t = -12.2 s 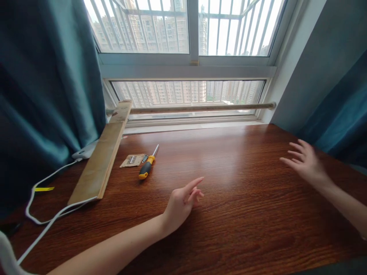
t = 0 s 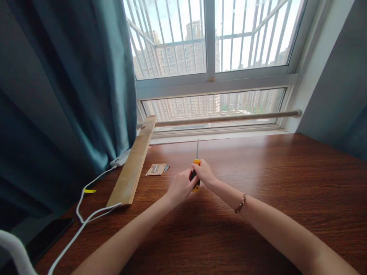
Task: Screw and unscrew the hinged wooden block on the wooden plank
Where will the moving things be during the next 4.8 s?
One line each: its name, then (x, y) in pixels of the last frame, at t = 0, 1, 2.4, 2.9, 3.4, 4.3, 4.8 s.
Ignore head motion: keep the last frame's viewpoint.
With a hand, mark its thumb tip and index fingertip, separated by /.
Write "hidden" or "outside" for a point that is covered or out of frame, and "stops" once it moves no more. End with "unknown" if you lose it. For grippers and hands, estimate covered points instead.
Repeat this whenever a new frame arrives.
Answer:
yellow and black screwdriver: (197, 168) (268, 176) (269, 178) stops
long wooden plank: (135, 161) (135, 161) hidden (136, 159) (172, 144) (238, 165) (239, 166)
left hand: (198, 175)/(196, 178) (209, 200)/(208, 203) unknown
right hand: (193, 164)/(194, 166) (259, 173)/(261, 176) (160, 185)/(163, 187) (122, 196)/(132, 192) (175, 185)/(182, 177) (252, 200)/(253, 197) (251, 199)/(251, 195)

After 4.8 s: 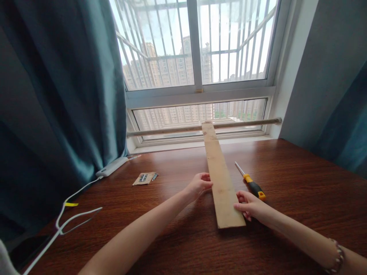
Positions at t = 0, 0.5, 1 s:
long wooden plank: (220, 173) (211, 167) (208, 166)
left hand: (217, 185)/(216, 178) (207, 179)/(208, 173) (161, 176)/(158, 175)
right hand: (232, 204)/(234, 201) (222, 197)/(224, 194) (217, 176)/(219, 170)

